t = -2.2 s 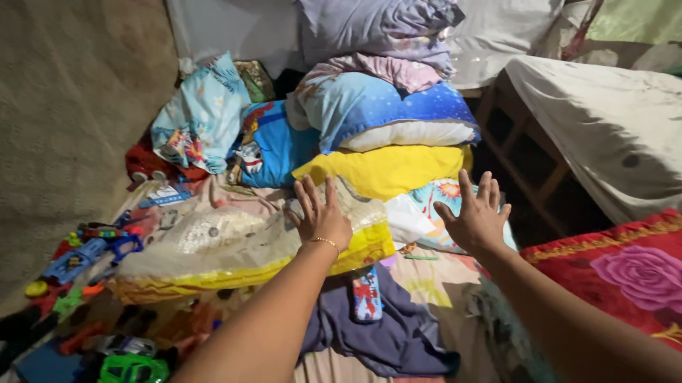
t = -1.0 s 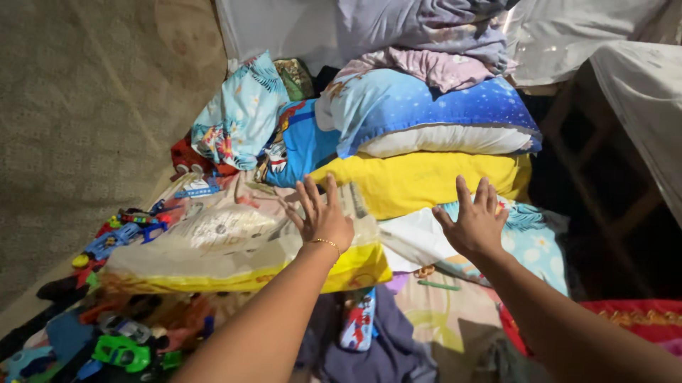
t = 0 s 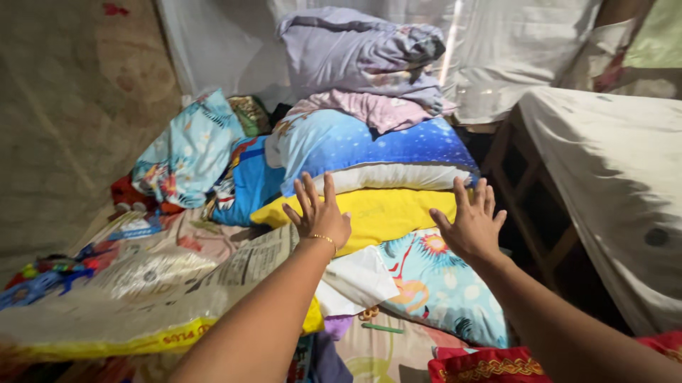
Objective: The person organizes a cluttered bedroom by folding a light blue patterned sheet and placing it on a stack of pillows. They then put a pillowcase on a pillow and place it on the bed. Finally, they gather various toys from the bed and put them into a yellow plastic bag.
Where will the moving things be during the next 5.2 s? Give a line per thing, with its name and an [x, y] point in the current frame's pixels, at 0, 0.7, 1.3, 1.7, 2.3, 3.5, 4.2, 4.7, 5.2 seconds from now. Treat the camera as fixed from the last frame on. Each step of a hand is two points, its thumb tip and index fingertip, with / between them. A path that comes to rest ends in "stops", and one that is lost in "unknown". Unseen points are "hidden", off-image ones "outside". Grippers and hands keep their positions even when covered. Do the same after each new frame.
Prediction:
blue Christmas-print pillow: [375, 152] [375, 152] [375, 152] [375, 152] [344, 151] [348, 162] [365, 183] [380, 178] [399, 192]
left hand: [348, 217]/[325, 173] [330, 184]/[315, 147] [313, 180]/[301, 148] [318, 177]/[308, 155] [326, 183]/[325, 160] [351, 194]/[347, 188] [373, 226]/[372, 218] [392, 228]/[388, 217] [393, 242]/[385, 240]
right hand: [432, 213]/[459, 179] [410, 184]/[437, 153] [366, 176]/[385, 145] [362, 181]/[379, 154] [367, 188]/[384, 161] [412, 216]/[438, 191] [458, 241]/[484, 210] [428, 246]/[441, 206] [400, 245]/[392, 222]

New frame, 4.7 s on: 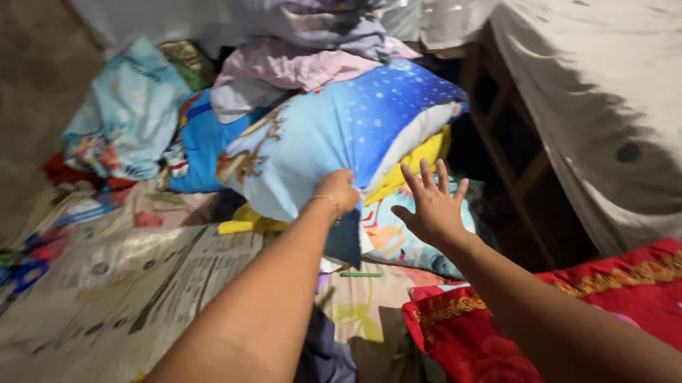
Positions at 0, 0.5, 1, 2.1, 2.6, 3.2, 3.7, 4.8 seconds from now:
blue Christmas-print pillow: [341, 138] [362, 152] [340, 157] [290, 214] [301, 212] [295, 229] [314, 232] [295, 235]
left hand: [356, 194]/[351, 182] [356, 212]/[347, 210] [310, 219]/[306, 215] [217, 293]/[227, 251] [199, 278]/[208, 264] [134, 295]/[145, 298] [256, 291]/[256, 252] [220, 241]/[227, 239]
right hand: [392, 212]/[402, 166] [363, 215]/[351, 191] [334, 195]/[326, 191] [229, 285]/[226, 268] [238, 298]/[247, 264] [231, 293]/[262, 249] [275, 285]/[286, 246] [367, 268]/[413, 229]

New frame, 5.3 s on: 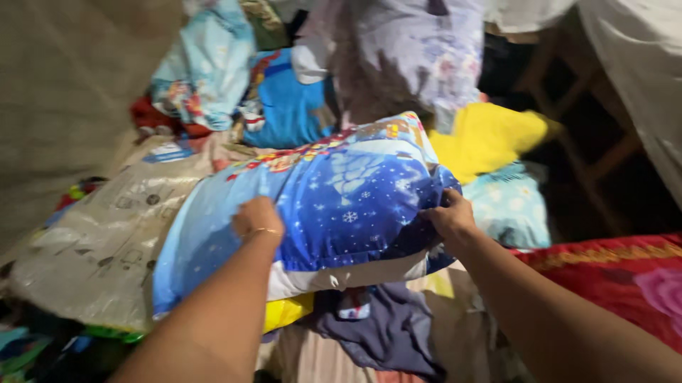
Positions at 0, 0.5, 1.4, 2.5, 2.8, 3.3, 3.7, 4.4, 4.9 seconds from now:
blue Christmas-print pillow: [309, 218] [283, 220] [287, 221] [312, 216] [318, 220] [309, 213] [304, 203] [376, 204] [377, 214]
left hand: [262, 206]/[265, 208] [382, 186]/[388, 162] [380, 151]/[380, 139] [413, 173]/[414, 143] [412, 157]/[420, 144] [398, 145]/[402, 129] [410, 121]/[412, 106] [465, 166]/[458, 142] [400, 151]/[397, 137]
right hand: [420, 209]/[430, 193] [388, 178]/[395, 162] [410, 214]/[411, 204] [465, 149]/[470, 143] [475, 166]/[476, 152] [461, 189]/[465, 166] [473, 170]/[467, 175] [496, 187]/[487, 176] [504, 169]/[572, 139]

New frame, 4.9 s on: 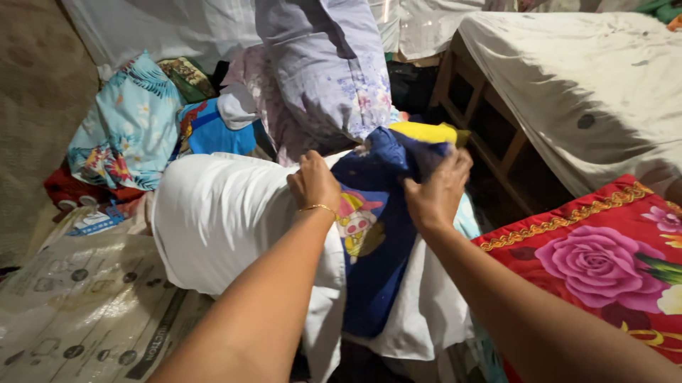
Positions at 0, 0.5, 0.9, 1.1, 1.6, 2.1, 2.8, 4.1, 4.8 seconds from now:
blue Christmas-print pillow: [309, 234] [303, 234] [301, 229] [305, 231] [298, 233] [308, 220] [274, 209] [243, 234] [247, 236]
left hand: [322, 173]/[317, 161] [345, 156]/[341, 161] [407, 115]/[411, 123] [378, 135]/[377, 132] [355, 146]/[353, 147] [323, 203]/[299, 190] [230, 197]/[231, 193] [242, 209]/[246, 206] [242, 203]/[234, 209]
right hand: [406, 174]/[449, 140] [372, 212]/[384, 170] [359, 213]/[352, 201] [376, 203]/[376, 186] [402, 227]/[422, 224] [390, 185]/[389, 187] [310, 250]/[303, 178] [300, 204]/[310, 192] [291, 232]/[293, 222]

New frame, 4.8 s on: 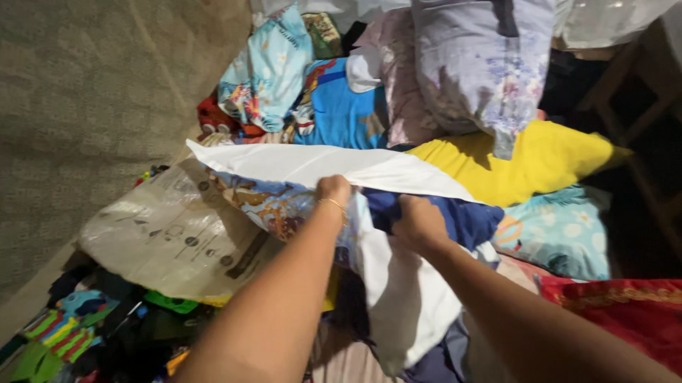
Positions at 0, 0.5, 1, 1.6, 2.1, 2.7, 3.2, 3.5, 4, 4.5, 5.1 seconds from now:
blue Christmas-print pillow: [350, 207] [347, 212] [346, 205] [353, 212] [364, 209] [380, 209] [369, 208] [376, 208] [377, 206] [368, 212] [339, 220]
left hand: [354, 174]/[342, 176] [364, 214]/[343, 207] [328, 164]/[310, 165] [398, 145]/[396, 147] [426, 144]/[419, 140] [440, 196]/[446, 168] [413, 215]/[403, 168] [414, 219]/[407, 169] [426, 221]/[408, 175] [410, 233]/[403, 180] [355, 231]/[347, 190]
right hand: [396, 218]/[400, 207] [393, 186]/[401, 180] [396, 238]/[411, 172] [375, 219]/[372, 179] [450, 188]/[450, 177] [467, 205]/[482, 202] [446, 202]/[473, 194] [473, 180]/[452, 193] [529, 230]/[532, 232] [441, 194]/[475, 161] [396, 231]/[434, 199]

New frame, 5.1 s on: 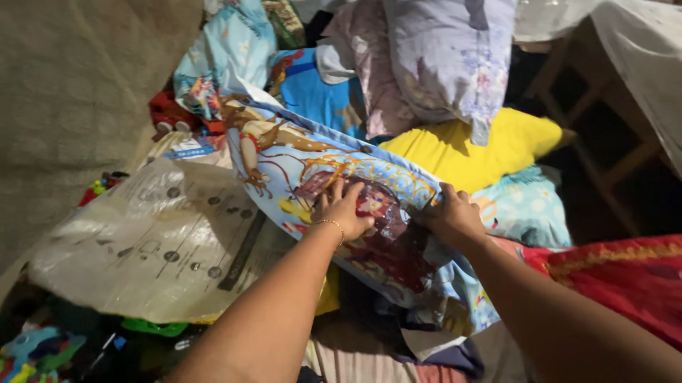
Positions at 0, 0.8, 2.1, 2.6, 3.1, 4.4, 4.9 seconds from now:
blue Christmas-print pillow: [352, 213] [339, 210] [480, 320] [480, 358] [452, 355] [343, 350] outside
left hand: [371, 222]/[356, 182] [357, 193]/[314, 194] [495, 276]/[483, 276] [471, 316]/[456, 309] [452, 334]/[431, 326] [357, 348]/[349, 344] [446, 319]/[442, 321]
right hand: [413, 218]/[444, 183] [438, 240]/[445, 225] outside outside outside outside outside

